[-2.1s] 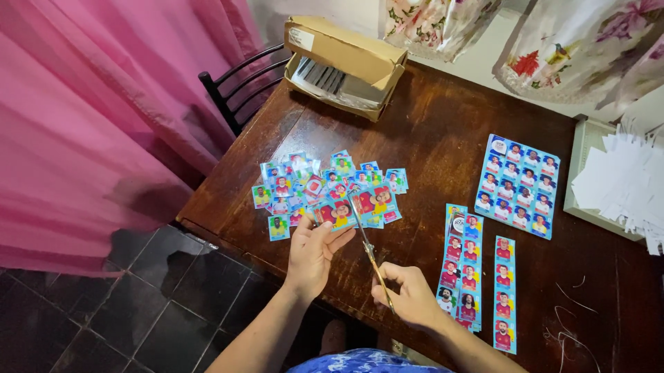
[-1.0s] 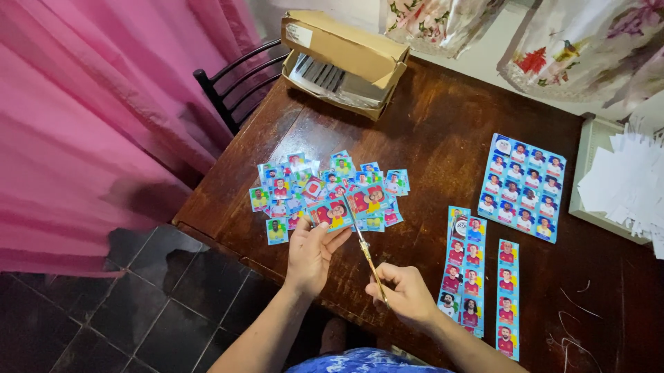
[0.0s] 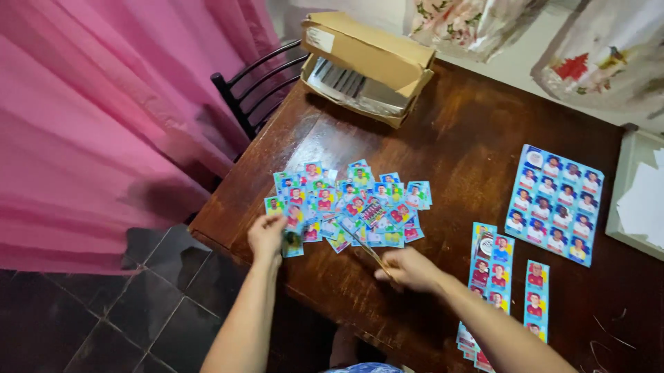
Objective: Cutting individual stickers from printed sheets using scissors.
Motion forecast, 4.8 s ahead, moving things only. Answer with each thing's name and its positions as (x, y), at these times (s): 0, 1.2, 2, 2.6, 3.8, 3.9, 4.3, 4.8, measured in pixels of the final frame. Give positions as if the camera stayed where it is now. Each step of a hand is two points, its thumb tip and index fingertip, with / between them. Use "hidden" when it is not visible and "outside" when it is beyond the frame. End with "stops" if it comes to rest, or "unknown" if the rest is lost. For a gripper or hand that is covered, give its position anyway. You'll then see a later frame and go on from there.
gold-handled scissors: (368, 250) (589, 347) (540, 314) (451, 292) (523, 303) (522, 302) (523, 307) (534, 311)
sticker strip of four red-shirted players: (535, 308) (558, 342) (497, 305) (416, 301) (532, 320) stops
sticker strip with blue-shirted goalkeeper: (499, 287) (499, 287) (499, 287) (499, 287) (495, 298) (493, 300) (488, 302) (498, 300)
left hand: (288, 219)/(284, 216) outside (507, 326)/(488, 277) (441, 292)/(419, 263) (476, 325)/(471, 303) (472, 324)/(469, 301) (475, 315)/(468, 302) (482, 323)/(477, 323)
right hand: (377, 277)/(389, 279) (562, 360)/(559, 361) (488, 339)/(502, 331) (410, 330)/(418, 319) (492, 317)/(513, 320) (494, 317)/(514, 318) (496, 321)/(513, 323) (500, 324)/(518, 326)

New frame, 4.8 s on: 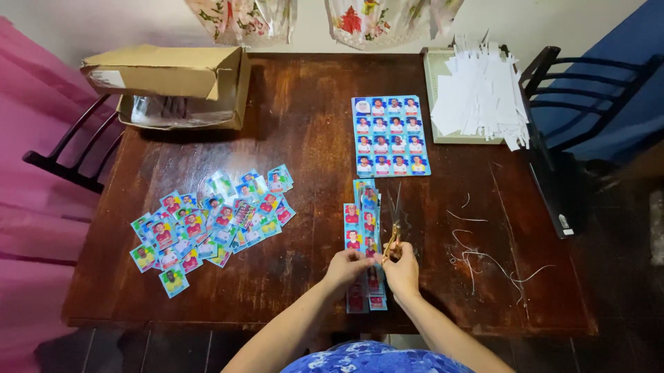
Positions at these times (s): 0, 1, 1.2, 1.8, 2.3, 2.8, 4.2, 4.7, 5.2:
gold-handled scissors: (395, 230) (391, 222) (391, 217) (417, 214) (439, 208) (391, 209) (269, 289) (253, 269) (248, 264)
sticker strip with blue-shirted goalkeeper: (370, 236) (353, 245) (352, 245) (329, 247) (324, 238) hidden (313, 252) stops
sticker strip with red- and white-shirted players: hidden hidden hidden (397, 251) (416, 237) (325, 244) (173, 279) (183, 269) (185, 268)
left hand: (369, 261)/(366, 263) (338, 263)/(347, 258) (338, 264)/(347, 260) (309, 264)/(309, 256) (313, 260)/(308, 250) (319, 246)/(321, 242) (193, 263)/(194, 252) (205, 254)/(205, 245) (209, 255)/(211, 245)
right hand: (376, 255)/(391, 249) (371, 251)/(375, 247) (372, 245)/(377, 242) (410, 240)/(415, 235) (429, 236)/(434, 229) (368, 238)/(376, 233) (282, 322)/(289, 319) (264, 296)/(270, 302) (258, 291)/(266, 294)

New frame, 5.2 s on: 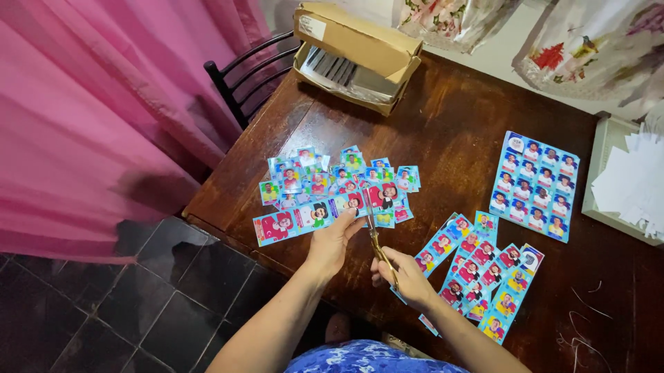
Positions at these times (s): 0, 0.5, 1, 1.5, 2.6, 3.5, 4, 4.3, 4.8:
gold-handled scissors: (373, 235) (373, 233) (373, 232) (372, 234) (386, 237) (389, 277) (379, 247) stops
sticker strip with red- and white-shirted players: (326, 211) (327, 215) (328, 214) (328, 214) (321, 245) (343, 218) (352, 220) stops
left hand: (351, 211)/(354, 203) (352, 212)/(354, 204) (352, 213)/(353, 204) (351, 211)/(352, 203) (355, 242)/(356, 237) (339, 225)/(341, 211) (347, 225)/(351, 213) stops
right hand: (375, 264)/(376, 270) (377, 260)/(376, 269) (375, 261)/(377, 270) (374, 262)/(376, 271) (376, 250)/(373, 254) (389, 315)/(390, 312) (382, 281)/(381, 285) stops

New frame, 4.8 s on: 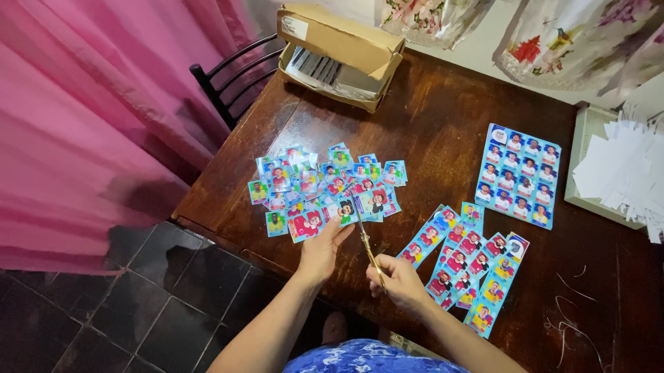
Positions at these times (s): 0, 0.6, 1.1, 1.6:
gold-handled scissors: (365, 238) (362, 231) (389, 226) (403, 277)
sticker strip with red- and white-shirted players: (338, 213) (324, 213) (346, 251) (354, 222)
left hand: (335, 219)/(338, 208) (335, 212)/(339, 208) (358, 254)/(362, 249) (336, 228)/(341, 224)
right hand: (368, 271)/(371, 279) (362, 253)/(367, 263) (375, 252)/(375, 251) (403, 308)/(409, 309)

